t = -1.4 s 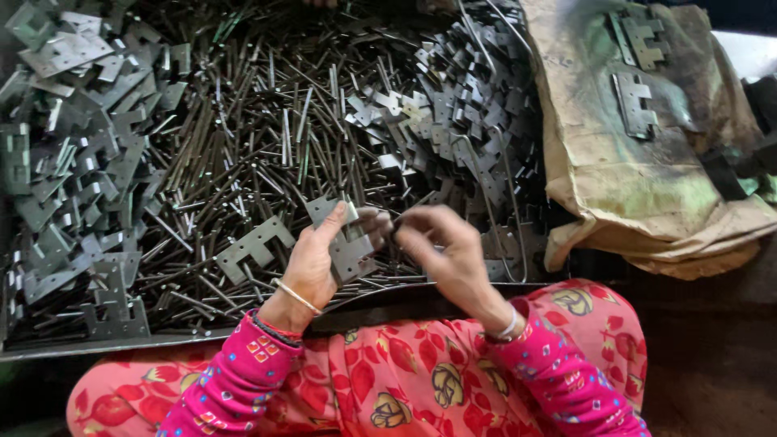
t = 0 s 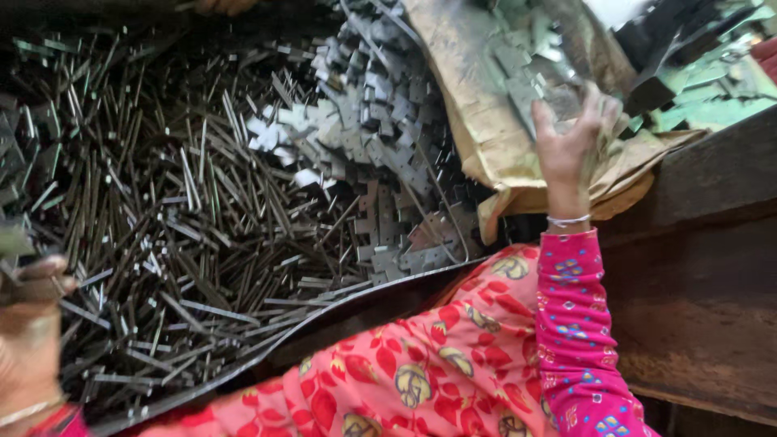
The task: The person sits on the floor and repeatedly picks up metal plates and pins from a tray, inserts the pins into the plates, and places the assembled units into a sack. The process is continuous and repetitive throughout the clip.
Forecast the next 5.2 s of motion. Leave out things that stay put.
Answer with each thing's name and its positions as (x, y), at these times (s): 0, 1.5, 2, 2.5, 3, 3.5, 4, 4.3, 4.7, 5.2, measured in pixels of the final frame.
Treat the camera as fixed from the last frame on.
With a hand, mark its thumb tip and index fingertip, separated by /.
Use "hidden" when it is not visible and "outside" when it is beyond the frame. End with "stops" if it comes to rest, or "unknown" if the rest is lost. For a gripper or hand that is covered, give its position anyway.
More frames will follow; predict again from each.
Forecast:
assembled steel hinge: (563, 107) (514, 59) stops
three-pronged steel hinge plate: (15, 252) (148, 274) (245, 292) (286, 288) (299, 254) (611, 68) (575, 88) (571, 101) stops
notched steel hinge plate: hidden (307, 200) (257, 284) (288, 286) (304, 251) (616, 67) (589, 88) (574, 100) stops
three-pronged steel hinge plate: hidden hidden hidden hidden hidden hidden (39, 301) (166, 275) (261, 290) (161, 266)
notched steel hinge plate: hidden hidden hidden hidden hidden (386, 261) (386, 261) (358, 269) (358, 250) (347, 217)
left hand: outside/(0, 260) (167, 256)/(189, 248) (215, 263)/(262, 251) (122, 297)/(71, 323) (42, 278)/(41, 274) unknown
right hand: (539, 112)/(577, 93) (343, 226)/(335, 201) (288, 300)/(281, 280) (299, 294)/(288, 282) (318, 258)/(307, 253) (603, 75)/(612, 72) (540, 89)/(559, 80) (364, 280)/(359, 249) (361, 258)/(366, 239) (359, 229)/(364, 218)

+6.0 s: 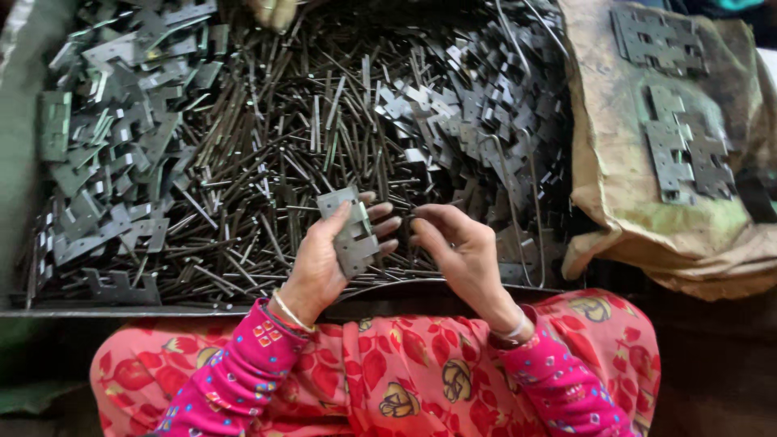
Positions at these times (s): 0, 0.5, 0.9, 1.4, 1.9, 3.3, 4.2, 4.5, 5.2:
three-pronged steel hinge plate: (347, 231) (388, 230) (380, 231) (515, 161) outside (749, 151) stops
notched steel hinge plate: (357, 231) (396, 228) (387, 230) (525, 162) outside (755, 152) stops
three-pronged steel hinge plate: hidden hidden hidden hidden (180, 204) (393, 221) (372, 230) (389, 242) (386, 238)
notched steel hinge plate: hidden hidden hidden hidden hidden (466, 236) (446, 210) (421, 218) (396, 233)
thin steel pin: hidden hidden hidden hidden hidden hidden (368, 214) (386, 228) hidden
left hand: (341, 204)/(372, 200) (203, 208)/(187, 205) (182, 225)/(165, 209) unknown
right hand: (413, 231)/(411, 215) (404, 243)/(397, 231) (398, 250)/(390, 237) (522, 189)/(522, 173) outside (479, 254)/(474, 244) (469, 214)/(468, 206) (408, 269)/(405, 261) (408, 247)/(399, 230)

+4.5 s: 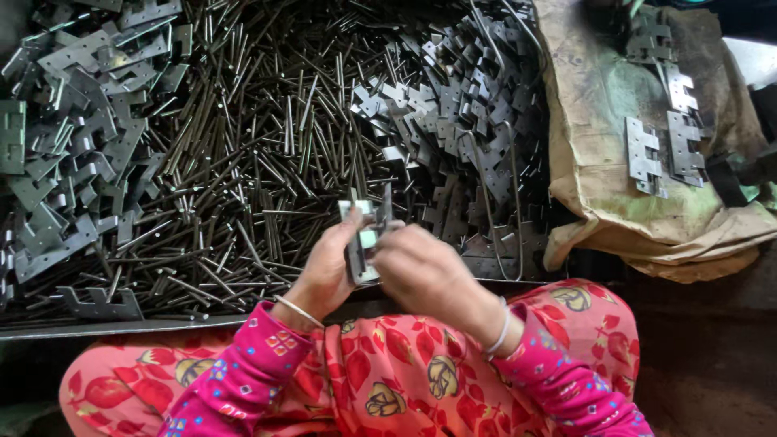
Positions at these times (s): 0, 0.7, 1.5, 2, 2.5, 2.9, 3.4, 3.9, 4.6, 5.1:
three-pronged steel hinge plate: (358, 243) (356, 239) (395, 215) (663, 72) (661, 71) (661, 71) (661, 71) hidden hidden hidden
notched steel hinge plate: (385, 218) (365, 233) (405, 210) (671, 74) (667, 72) (667, 72) (667, 72) hidden hidden hidden
three-pronged steel hinge plate: hidden hidden hidden (198, 178) (251, 203) (345, 198) (433, 224) (359, 231) (381, 238) (376, 248)
notched steel hinge plate: hidden hidden hidden hidden hidden (477, 196) (474, 188) (392, 201) (387, 233) (383, 243)
left hand: (354, 207)/(385, 215) (334, 208)/(326, 195) (138, 195)/(132, 173) (173, 201)/(178, 173) (240, 199)/(261, 191) (357, 216)/(350, 209) (423, 241)/(417, 227) (358, 197)/(384, 196) (164, 195)/(152, 192) (53, 229)/(19, 216)
right hand: (379, 270)/(374, 262) (379, 247)/(370, 230) (413, 223)/(405, 211) (671, 68)/(683, 65) (469, 232)/(480, 219) (480, 201)/(489, 195) (485, 196)/(493, 182) (403, 235)/(404, 215) (401, 246)/(392, 230) (395, 255)/(386, 241)

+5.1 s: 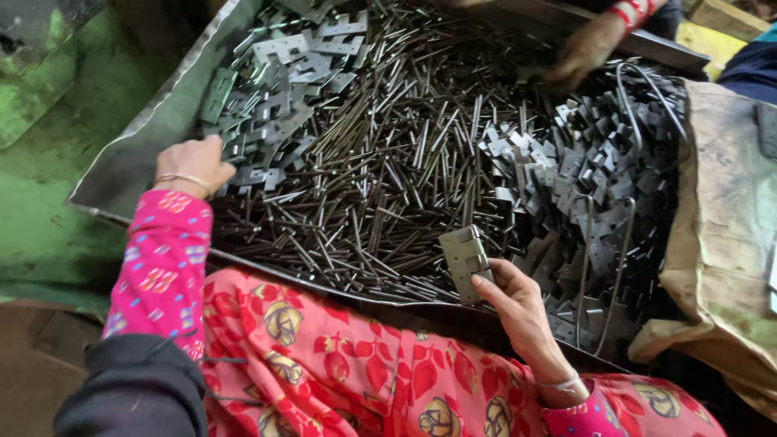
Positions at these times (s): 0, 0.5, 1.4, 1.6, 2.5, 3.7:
three-pronged steel hinge plate: (465, 263) (505, 252) outside outside outside hidden
notched steel hinge plate: (474, 261) (516, 252) outside outside outside hidden
three-pronged steel hinge plate: hidden hidden (423, 188) (404, 195) (397, 195) (397, 195)
three-pronged steel hinge plate: hidden hidden (409, 225) (423, 245) (438, 243) (443, 253)
notched steel hinge plate: hidden hidden hidden hidden (540, 248) (454, 255)
left hand: (231, 167)/(216, 151) (377, 162)/(369, 147) (422, 186)/(425, 192) (436, 206)/(445, 216) (421, 247)/(416, 243) (447, 227)/(476, 238)
right hand: (478, 278)/(472, 263) (508, 271)/(505, 256) (628, 250)/(646, 248) (549, 257)/(563, 268) (540, 256)/(550, 257) (500, 258)/(497, 246)

